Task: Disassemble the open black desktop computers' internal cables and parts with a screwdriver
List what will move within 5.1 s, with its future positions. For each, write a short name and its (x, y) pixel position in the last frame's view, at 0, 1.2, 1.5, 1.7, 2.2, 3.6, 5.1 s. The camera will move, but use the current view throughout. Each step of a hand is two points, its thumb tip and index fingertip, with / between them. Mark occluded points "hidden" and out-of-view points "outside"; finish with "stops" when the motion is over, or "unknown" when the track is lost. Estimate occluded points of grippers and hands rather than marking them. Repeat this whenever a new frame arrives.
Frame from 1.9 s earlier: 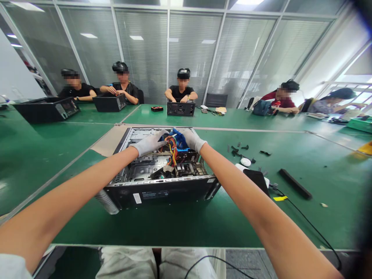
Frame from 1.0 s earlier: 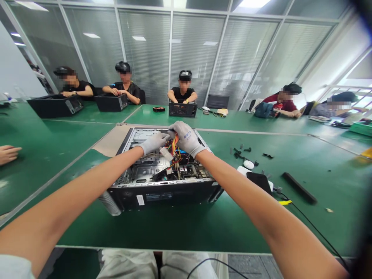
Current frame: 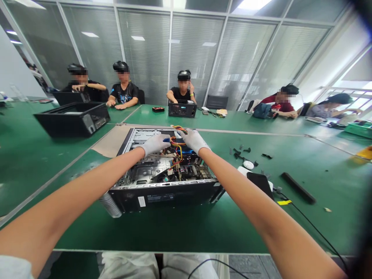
left hand: (169, 144)/(168, 145) (169, 142)/(167, 141) (171, 144)/(169, 143) (171, 146)/(170, 144) (172, 146)/(172, 143) (173, 143)/(172, 141) (172, 140)/(177, 138)
right hand: (178, 130)/(182, 133) (175, 129)/(167, 124) (183, 127)/(178, 116) (185, 131)/(181, 126) (181, 132)/(180, 131) (179, 132)/(180, 132) (181, 129)/(182, 130)

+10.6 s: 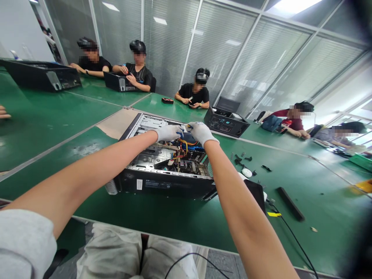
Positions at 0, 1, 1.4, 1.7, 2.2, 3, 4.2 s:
left hand: (180, 136)/(181, 137) (181, 134)/(186, 130) (181, 134)/(187, 129) (181, 135)/(187, 128) (181, 135)/(187, 128) (182, 135)/(186, 129) (184, 133)/(184, 132)

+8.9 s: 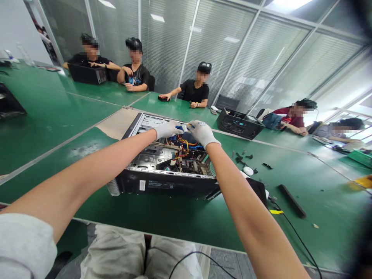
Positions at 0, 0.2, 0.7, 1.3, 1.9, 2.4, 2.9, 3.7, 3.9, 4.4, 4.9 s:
multicolored power cable bundle with white connector: (188, 126) (188, 126) (188, 126) (190, 126) (186, 123) (184, 122) (183, 114) (180, 118) (182, 120) (180, 129) (180, 127)
left hand: (184, 133)/(181, 134) (183, 133)/(182, 134) (184, 134)/(180, 134) (183, 133)/(180, 134) (183, 131)/(185, 127) (186, 125)/(181, 124) (183, 109)/(178, 115) (177, 111)/(177, 109) (182, 113)/(182, 106) (177, 124)/(185, 120) (183, 122)/(181, 121)
right hand: (188, 126)/(189, 126) (189, 126)/(189, 126) (189, 126)/(189, 126) (190, 125)/(190, 126) (184, 123)/(184, 124) (186, 119)/(186, 120) (185, 116)/(184, 115) (184, 119)/(182, 117) (186, 120)/(185, 119) (184, 129)/(183, 127) (184, 122)/(184, 122)

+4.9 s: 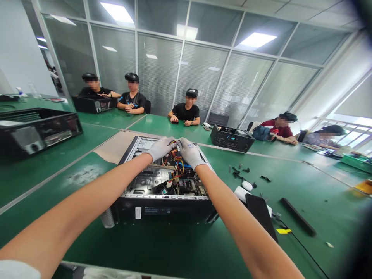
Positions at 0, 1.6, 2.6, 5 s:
left hand: (177, 144)/(176, 143) (170, 136)/(172, 143) (175, 142)/(180, 139) (174, 142)/(172, 146)
right hand: (178, 144)/(178, 143) (174, 146)/(174, 145) (177, 151)/(172, 147) (171, 152)/(169, 150)

